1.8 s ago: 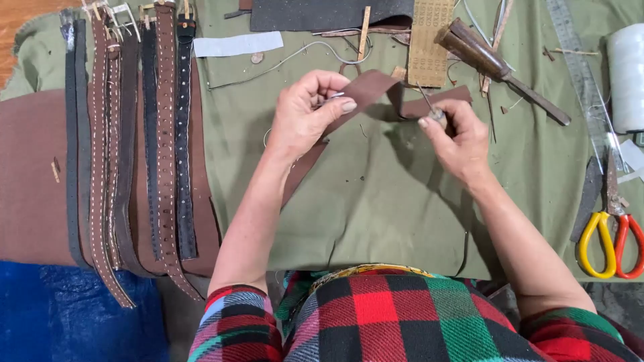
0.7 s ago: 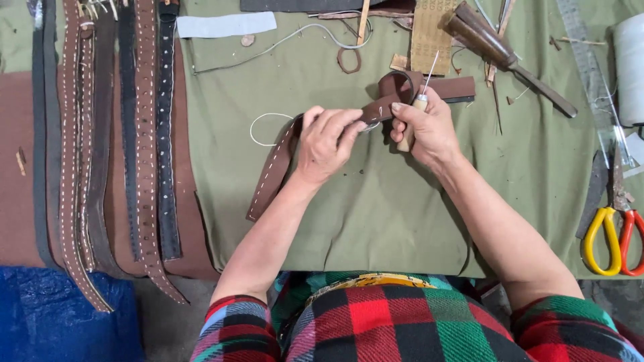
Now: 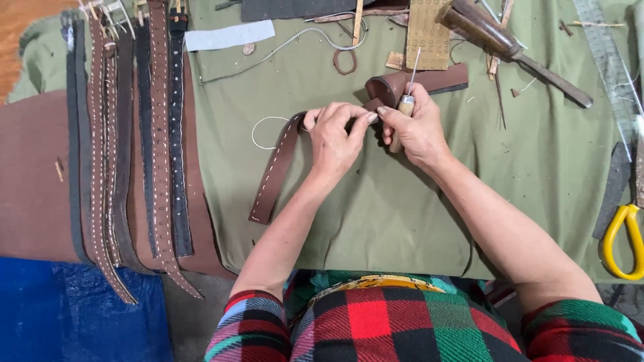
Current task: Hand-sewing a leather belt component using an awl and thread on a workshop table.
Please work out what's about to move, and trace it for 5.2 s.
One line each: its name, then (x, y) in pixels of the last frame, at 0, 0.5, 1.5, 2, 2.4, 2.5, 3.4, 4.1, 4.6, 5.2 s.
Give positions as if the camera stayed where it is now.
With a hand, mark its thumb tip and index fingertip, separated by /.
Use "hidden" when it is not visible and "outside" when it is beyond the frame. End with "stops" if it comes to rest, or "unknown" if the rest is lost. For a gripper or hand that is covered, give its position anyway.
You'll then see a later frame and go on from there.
brown leather strap, partly stitched: (370, 107) (361, 120) (366, 122) (367, 120) (375, 119) (372, 121) (350, 103) (343, 116) (346, 115) (364, 138)
wooden-handled awl: (404, 111) (403, 110) (407, 111) (406, 110) (409, 110) (407, 111) (401, 111) (428, 110) (438, 129) (425, 109)
white sewing thread with needle: (257, 125) (340, 113) (379, 55) (443, 78) (481, 91) (486, 93) (460, 85) (448, 84) (447, 82) (442, 82)
left hand: (373, 116)/(366, 114) (304, 80)/(308, 89) (362, 55)/(354, 68) unknown
right hand: (380, 111)/(392, 98) (380, 111)/(391, 97) (383, 111)/(396, 102) (383, 112)/(395, 102) (386, 109)/(400, 102) (386, 108)/(400, 102) (376, 108)/(380, 107) (407, 116)/(424, 128) (428, 155)/(417, 144) (400, 125)/(402, 110)

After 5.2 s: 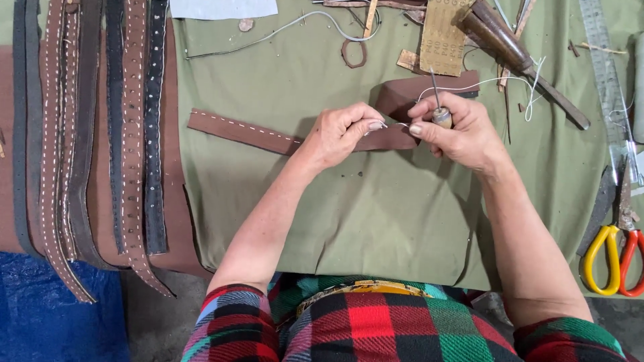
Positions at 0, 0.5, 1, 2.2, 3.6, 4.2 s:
wooden-handled awl: (442, 117) (442, 114) (441, 115) (426, 121) (423, 126) (420, 127)
white sewing thread with needle: (453, 88) (451, 89) (451, 88) (454, 90) (458, 103) (456, 105)
left hand: (375, 124)/(380, 125) (372, 120)/(374, 127) (368, 123)/(371, 127) (362, 107)/(365, 109) (365, 104)/(372, 112) (369, 111)/(374, 116)
right hand: (413, 130)/(417, 114) (414, 122)/(417, 113) (412, 122)/(418, 114) (400, 136)/(408, 118) (402, 126)/(402, 124) (400, 126)/(400, 127)

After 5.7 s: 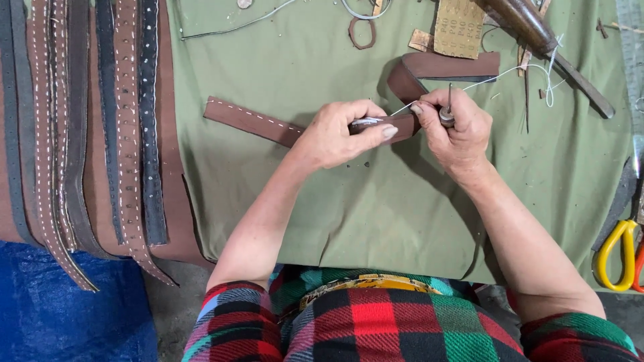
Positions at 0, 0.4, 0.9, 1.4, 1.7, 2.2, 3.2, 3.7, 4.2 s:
brown leather strap, partly stitched: (394, 129) (376, 95) (368, 104) (377, 121) (384, 127) (397, 135) (413, 137) (422, 145) (420, 157)
wooden-handled awl: (447, 116) (447, 121) (402, 123) hidden hidden hidden hidden hidden hidden
white sewing thread with needle: (473, 85) (466, 76) (463, 73) (464, 86) (468, 85) (486, 76) (492, 77) (497, 81) (493, 91)
left hand: (388, 134)/(384, 128) (369, 106)/(368, 89) (360, 90)/(370, 79) (377, 105)/(386, 94) (383, 108)/(392, 101) (393, 119)/(402, 112) (400, 131)/(407, 123) (411, 141)/(415, 131) (418, 138)/(427, 134)
right hand: (418, 102)/(423, 101) (447, 118)/(440, 87) (397, 127)/(388, 123) (401, 125)/(400, 133) (401, 127)/(396, 129) (408, 135)/(399, 134) (428, 111)/(395, 139) (428, 117)/(410, 144) (433, 118)/(414, 114)

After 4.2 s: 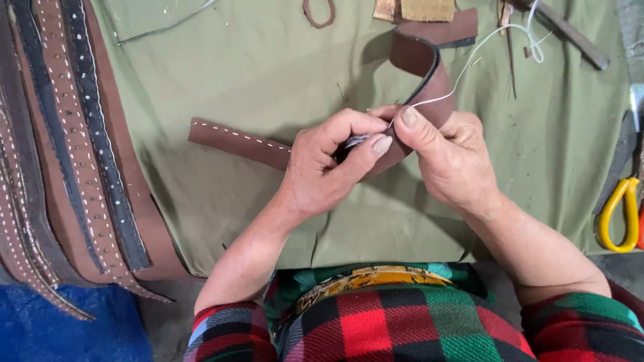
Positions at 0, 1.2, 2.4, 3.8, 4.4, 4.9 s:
brown leather strap, partly stitched: (390, 154) (388, 150) (397, 157) (403, 141) (410, 145) (407, 148)
white sewing thread with needle: (463, 70) (464, 71) (465, 78) (476, 69) (479, 71) (473, 71)
left hand: (384, 135)/(394, 129) (380, 141)/(387, 133) (387, 147)/(383, 145) (401, 145)/(395, 138) (417, 160)/(403, 153) (413, 161)/(397, 153)
right hand: (401, 107)/(380, 102) (411, 100)/(382, 122) (403, 110)/(384, 124) (433, 113)/(401, 108) (432, 119)/(402, 109) (414, 111)/(395, 112)

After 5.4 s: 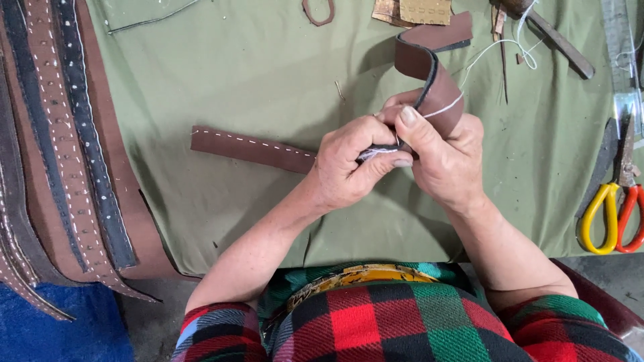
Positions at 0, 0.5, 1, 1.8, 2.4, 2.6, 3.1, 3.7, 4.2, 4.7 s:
brown leather strap, partly stitched: (399, 144) (398, 135) (395, 128) (398, 126) (397, 165) (407, 190) (407, 176) (371, 152) (375, 149) (358, 148)
wooden-handled awl: hidden hidden hidden hidden hidden (419, 207) (441, 212) (407, 171) (411, 164) (409, 161)
white sewing thread with needle: (468, 68) (466, 48) (461, 33) (460, 51) (486, 85) (496, 101) (507, 77) (453, 65) (459, 67) (453, 65)
left hand: (403, 157)/(390, 150) (402, 147)/(393, 146) (399, 139)/(399, 134) (400, 137)/(393, 131) (403, 186)/(401, 159) (409, 213)/(401, 169) (394, 179)/(395, 127) (365, 166)/(358, 130) (365, 156)/(364, 134) (347, 137)/(358, 119)
right hand: (410, 107)/(392, 123) (410, 100)/(390, 111) (415, 95)/(394, 109) (415, 94)/(389, 104) (411, 173)/(392, 173) (427, 196)/(399, 188) (458, 203)/(419, 187) (418, 187)/(402, 163) (404, 183)/(399, 152) (406, 180)/(396, 148)

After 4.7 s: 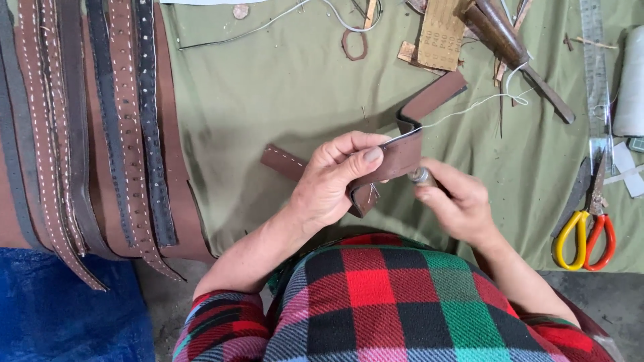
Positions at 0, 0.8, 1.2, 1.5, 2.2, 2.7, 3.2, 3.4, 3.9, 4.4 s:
brown leather strap, partly stitched: (384, 164) (391, 169) (390, 145) (392, 140) (391, 142) (390, 135) stops
wooden-handled awl: (422, 177) (423, 188) (433, 155) (422, 175) (424, 154) (416, 165) (413, 160) (433, 144) (413, 174) (420, 149)
white sewing thread with needle: (463, 111) (474, 104) (482, 101) (478, 101) (474, 103) stops
left hand: (377, 154)/(386, 141) (390, 153)/(397, 139) (385, 131)/(394, 121) (387, 122)/(394, 113) (387, 124)/(392, 116) (386, 118)/(391, 112) (394, 124)/(398, 113) (393, 121)/(395, 113) stops
right hand: (418, 192)/(412, 166) (436, 190)/(412, 172) (415, 164)/(427, 144) (433, 158)/(405, 177) (402, 164)/(427, 141) (428, 158)/(404, 172) (419, 166)/(409, 157) (416, 149)/(438, 129) (423, 157)/(398, 172) (409, 158)/(413, 143)

